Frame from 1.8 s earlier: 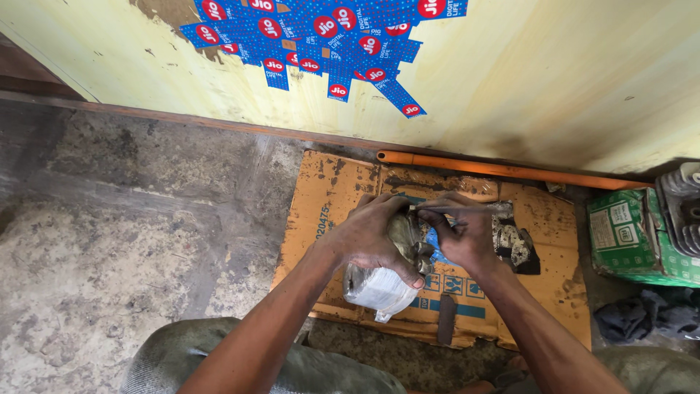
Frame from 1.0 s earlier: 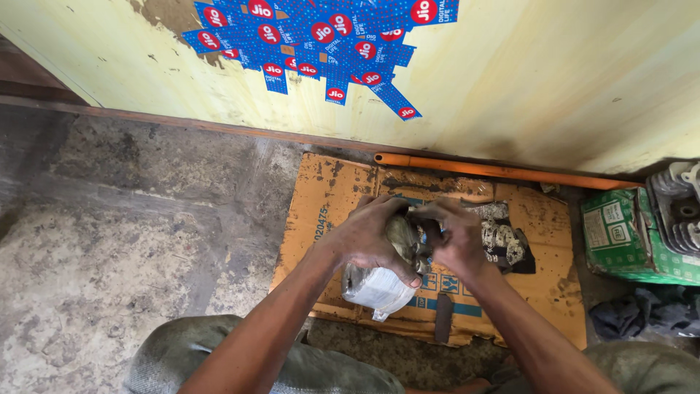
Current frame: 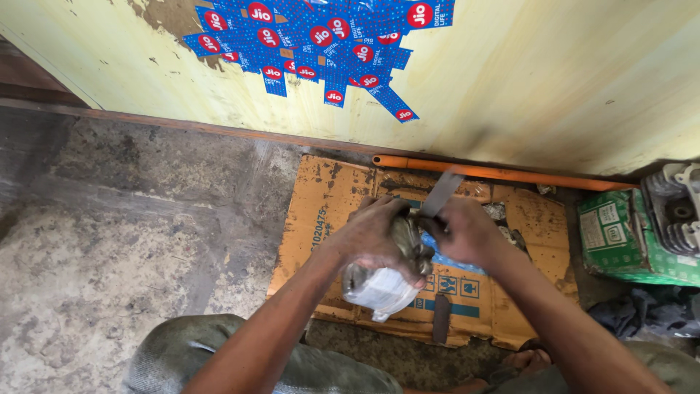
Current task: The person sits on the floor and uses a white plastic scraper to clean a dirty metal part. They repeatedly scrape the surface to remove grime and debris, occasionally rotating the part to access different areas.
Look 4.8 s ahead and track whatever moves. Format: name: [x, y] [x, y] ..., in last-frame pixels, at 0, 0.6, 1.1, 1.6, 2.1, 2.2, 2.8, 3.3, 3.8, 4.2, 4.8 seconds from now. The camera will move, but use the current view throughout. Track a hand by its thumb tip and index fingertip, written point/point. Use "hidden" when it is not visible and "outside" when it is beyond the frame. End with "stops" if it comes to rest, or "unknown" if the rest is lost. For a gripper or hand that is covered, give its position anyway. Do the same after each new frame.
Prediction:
flat white serrated scraper blade: [439, 195] [437, 219] [446, 211] [439, 218] [461, 201] [459, 208] [466, 207] [436, 222] [433, 218] [435, 224] [439, 233]
right hand: [428, 227]/[420, 221] [429, 241]/[423, 219] [432, 225]/[427, 217] [427, 239]/[421, 217] [428, 218]/[429, 214] [427, 218]/[425, 211] [430, 218]/[427, 210] [430, 242]/[418, 214] [425, 228]/[414, 215] [434, 209]/[429, 202] [427, 240]/[418, 229]

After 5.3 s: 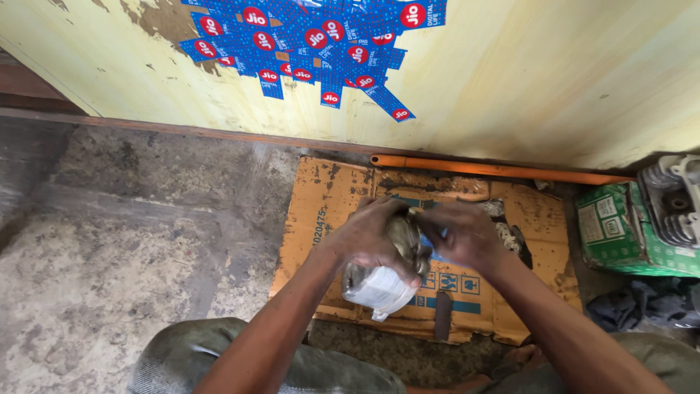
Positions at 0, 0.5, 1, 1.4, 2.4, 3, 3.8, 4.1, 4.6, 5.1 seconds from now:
dirty grey metal engine cover: [386, 269] [372, 269] [368, 273] [368, 273] [390, 245] [390, 248] [392, 246] [394, 248] [390, 245] [387, 246]
flat white serrated scraper blade: [450, 213] [466, 194] [442, 189] [450, 177] [450, 204] [436, 204] [422, 216] [457, 186] [445, 196] [419, 212]
left hand: [409, 290]/[406, 207] [376, 304]/[399, 204] [369, 316]/[398, 218] [368, 315]/[404, 218] [392, 288]/[400, 243] [407, 298]/[387, 215] [411, 299]/[385, 230] [413, 298]/[390, 221] [406, 293]/[385, 224] [409, 296]/[389, 226]
right hand: [425, 228]/[421, 219] [424, 205]/[425, 208] [410, 217]/[414, 211] [421, 203]/[417, 199] [420, 225]/[421, 226] [420, 226]/[419, 235] [418, 241]/[415, 240] [430, 215]/[428, 221] [424, 224]/[420, 220] [406, 242]/[405, 249]

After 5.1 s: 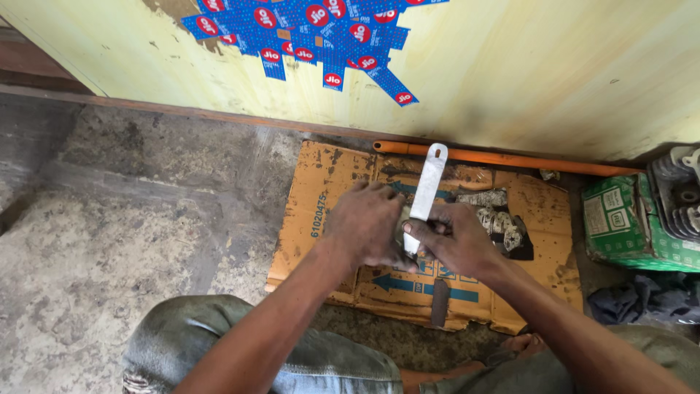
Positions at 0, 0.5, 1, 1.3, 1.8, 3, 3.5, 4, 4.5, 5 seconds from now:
dirty grey metal engine cover: [392, 230] [376, 227] [373, 229] [372, 229] [383, 228] stops
flat white serrated scraper blade: [425, 197] [427, 191] [445, 181] [429, 195] [452, 185] [446, 180] [431, 198] [432, 198] [462, 173] [436, 188]
left hand: [412, 280]/[394, 211] [418, 284]/[390, 222] [421, 283]/[391, 225] [417, 281]/[391, 227] [411, 264]/[389, 226] [422, 260]/[397, 233] [420, 259]/[398, 233] [422, 257]/[399, 230] [426, 259]/[395, 226] [420, 256]/[389, 232]
right hand: [411, 227]/[410, 234] [419, 226]/[414, 225] [428, 219]/[427, 217] [421, 232]/[416, 229] [435, 217]/[434, 220] [436, 217]/[432, 215] [429, 239]/[427, 235] [434, 235]/[431, 235] [442, 210]/[439, 208] [431, 223]/[425, 223]

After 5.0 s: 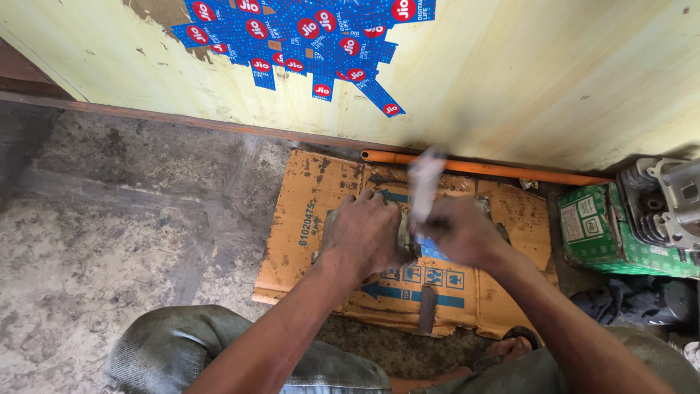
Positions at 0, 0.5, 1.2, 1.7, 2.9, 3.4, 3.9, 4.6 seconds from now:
dirty grey metal engine cover: [372, 238] [369, 239] [397, 237] [399, 237] [400, 244] [395, 249] stops
flat white serrated scraper blade: [423, 194] [421, 200] [446, 195] [447, 195] [462, 182] [429, 189] [439, 176] [451, 173]
left hand: [409, 261]/[379, 238] [412, 255]/[389, 231] [419, 259]/[411, 217] [416, 263]/[414, 220] [400, 252]/[402, 209] [410, 266]/[408, 212] [409, 272]/[413, 222] [406, 277]/[408, 223]
right hand: [419, 228]/[413, 228] [422, 238]/[421, 235] [435, 224]/[432, 223] [438, 229]/[437, 223] [434, 211]/[436, 206] [409, 211]/[408, 210] [421, 205]/[416, 200] [432, 195]/[424, 197]

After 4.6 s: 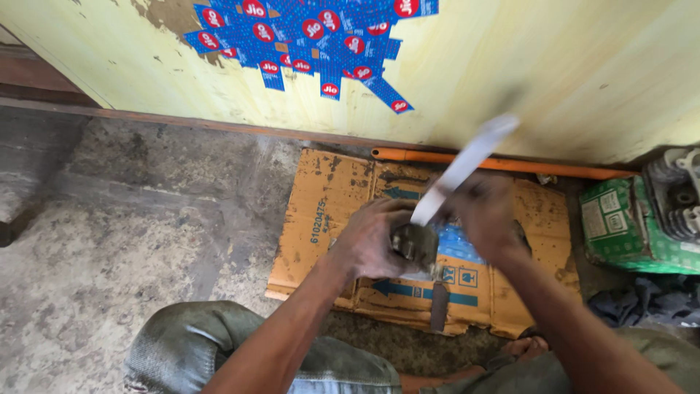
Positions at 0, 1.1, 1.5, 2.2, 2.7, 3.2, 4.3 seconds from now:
flat white serrated scraper blade: [463, 171] [464, 171] [429, 193] [444, 182] [463, 172] [422, 193] [425, 197]
left hand: [418, 275]/[419, 222] [410, 268]/[420, 220] [409, 266]/[417, 220] [404, 267]/[417, 219] [402, 265]/[411, 219] [410, 267]/[417, 224] [407, 261]/[413, 222]
right hand: [443, 193]/[436, 195] [429, 209]/[425, 212] [412, 222]/[408, 219] [421, 211]/[419, 208] [429, 196]/[423, 199] [405, 229]/[402, 230] [400, 230]/[395, 230]

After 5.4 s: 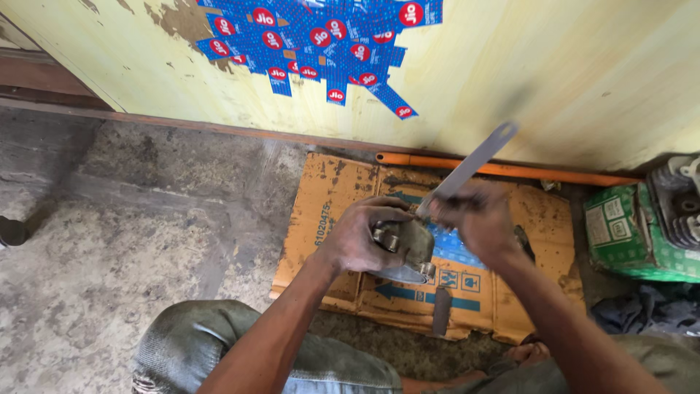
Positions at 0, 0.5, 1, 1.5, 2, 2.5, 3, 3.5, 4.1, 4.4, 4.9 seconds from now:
dirty grey metal engine cover: [405, 251] [390, 247] [371, 240] [390, 284] stops
flat white serrated scraper blade: [466, 171] [456, 189] [436, 203] [436, 201] [427, 215] [438, 202] [445, 195] [415, 211] [453, 199] [441, 207] [418, 228]
left hand: [398, 260]/[410, 217] [381, 241]/[390, 219] [352, 206]/[365, 193] [379, 231]/[394, 227] [377, 227]/[391, 227] [376, 232]/[387, 232] [374, 231]/[376, 225] [375, 227]/[375, 219] [370, 227]/[372, 220] [373, 223]/[377, 221] [375, 224]/[379, 225]
right hand: [432, 207]/[429, 202] [432, 199]/[424, 212] [417, 212]/[408, 220] [411, 213]/[410, 222] [397, 229]/[397, 232] [404, 223]/[407, 220] [415, 204]/[411, 212] [389, 226]/[392, 238] [419, 207]/[416, 214] [412, 226]/[410, 223] [396, 236]/[390, 238]

